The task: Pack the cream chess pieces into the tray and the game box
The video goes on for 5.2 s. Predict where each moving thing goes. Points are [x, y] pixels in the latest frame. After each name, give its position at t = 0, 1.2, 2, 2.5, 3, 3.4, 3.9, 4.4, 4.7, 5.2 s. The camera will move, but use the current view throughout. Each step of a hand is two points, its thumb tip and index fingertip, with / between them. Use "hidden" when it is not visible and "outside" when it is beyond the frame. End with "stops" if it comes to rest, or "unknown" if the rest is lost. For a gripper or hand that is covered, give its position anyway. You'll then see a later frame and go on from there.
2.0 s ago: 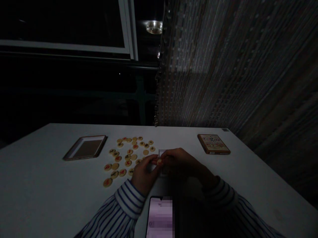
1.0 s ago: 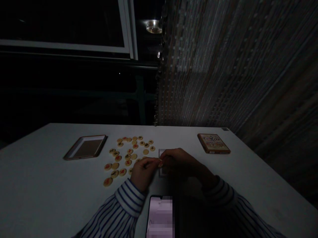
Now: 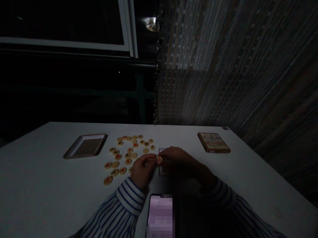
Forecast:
round cream chess piece with red character: [160, 160] [163, 162] [164, 167] hidden hidden hidden hidden hidden [163, 171] [163, 171]
left hand: [158, 159]/[156, 157] [157, 163]/[159, 160] [157, 166]/[159, 160] [156, 166]/[159, 161] [156, 166]/[159, 160] [156, 167]/[159, 161] [156, 166]/[159, 161] [156, 167]/[159, 161] [156, 165]/[159, 160] [154, 161]/[156, 158]
right hand: [160, 163]/[158, 159] [165, 165]/[164, 162] [165, 167]/[165, 166] [165, 168]/[166, 168] unknown

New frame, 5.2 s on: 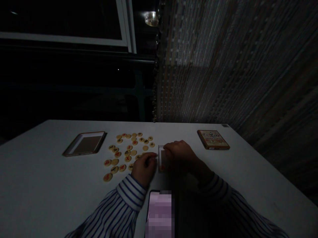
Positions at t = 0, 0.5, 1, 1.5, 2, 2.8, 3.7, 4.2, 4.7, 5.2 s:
round cream chess piece with red character: [115, 162] [115, 162] [115, 162] [115, 162] [115, 162] hidden [112, 150] [113, 152] [114, 153] [116, 156]
left hand: [154, 159]/[156, 155] [146, 150]/[145, 147] [121, 142]/[121, 140] [104, 146]/[106, 144] [104, 151]/[107, 147] [117, 161]/[120, 160] [111, 150]/[113, 148] [109, 150]/[114, 150] [114, 154]/[117, 152] [116, 155]/[118, 154]
right hand: [167, 150]/[167, 151] [168, 143]/[165, 141] [168, 144]/[164, 142] [156, 148]/[154, 147] [130, 151]/[132, 152] [127, 154]/[126, 154] [126, 153]/[123, 152] [117, 154]/[113, 151] [119, 154]/[117, 152] [129, 145]/[127, 144]

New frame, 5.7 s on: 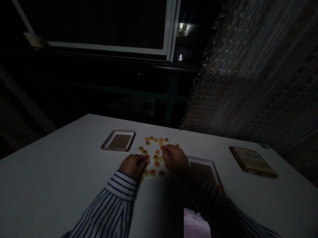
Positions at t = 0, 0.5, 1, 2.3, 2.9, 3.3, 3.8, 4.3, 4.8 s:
round cream chess piece with red character: hidden hidden [163, 160] [159, 153] [156, 157] [156, 157] [155, 157] [155, 157] [161, 158]
left hand: [147, 161]/[148, 160] [147, 162]/[148, 161] [147, 156]/[147, 156] [151, 157]/[152, 152] [155, 157]/[155, 154] [154, 157]/[154, 154] [155, 157]/[154, 155] [155, 156]/[153, 154] [161, 157]/[158, 155]
right hand: [164, 151]/[161, 149] [165, 152]/[162, 150] [163, 161]/[161, 158] [161, 151]/[160, 153] [158, 154]/[156, 156] [161, 151]/[159, 153] [164, 148]/[161, 150] [185, 150]/[180, 149] [198, 151]/[190, 147]

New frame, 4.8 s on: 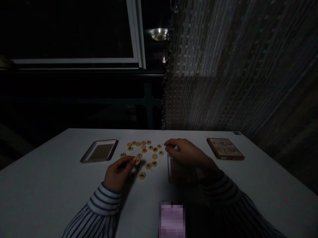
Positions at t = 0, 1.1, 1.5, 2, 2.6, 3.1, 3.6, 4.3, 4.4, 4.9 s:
round cream chess piece with red character: [137, 161] [165, 158] [166, 160] [167, 161] [166, 161] [166, 161] [167, 161] stops
left hand: [137, 160]/[135, 159] [164, 158]/[163, 156] [166, 161]/[163, 160] [168, 163]/[165, 160] [167, 162]/[164, 159] [166, 162]/[166, 159] [167, 162]/[165, 159] [170, 165]/[168, 163] stops
right hand: [168, 148]/[163, 146] [170, 149]/[167, 150] [170, 156]/[167, 157] [170, 158]/[165, 158] [171, 157]/[166, 158] [170, 158]/[167, 157] [170, 157]/[166, 157] [172, 160]/[169, 160] stops

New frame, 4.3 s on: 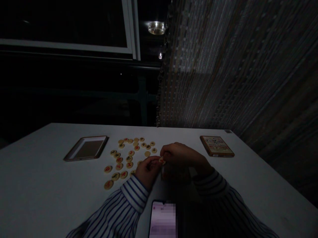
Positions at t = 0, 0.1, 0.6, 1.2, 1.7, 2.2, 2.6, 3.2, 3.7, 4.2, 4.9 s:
round cream chess piece with red character: [162, 161] [162, 161] [162, 160] [161, 159] [161, 160] [164, 159] [166, 161] [165, 166] stops
right hand: [165, 157]/[162, 157] [165, 158]/[162, 157] [165, 157]/[162, 158] [162, 161]/[160, 157] [161, 164]/[160, 160] [166, 162]/[166, 161] [167, 163]/[168, 163] [165, 170]/[168, 165] [166, 173]/[167, 168] stops

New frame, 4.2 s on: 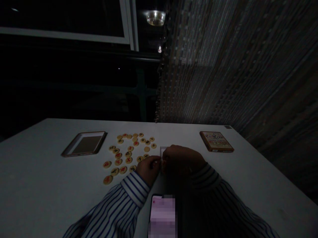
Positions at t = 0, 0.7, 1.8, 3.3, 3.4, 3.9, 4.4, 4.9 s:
left hand: [158, 162]/[161, 159] [159, 162]/[161, 160] [137, 143]/[135, 141] [102, 146]/[105, 146] [105, 148]/[108, 149] [117, 159]/[119, 154] stops
right hand: [165, 166]/[166, 162] [165, 166]/[166, 164] [169, 134]/[166, 132] [140, 141]/[138, 137] [133, 142]/[131, 139] [136, 144]/[133, 140] [134, 148]/[130, 145] [134, 148]/[130, 145]

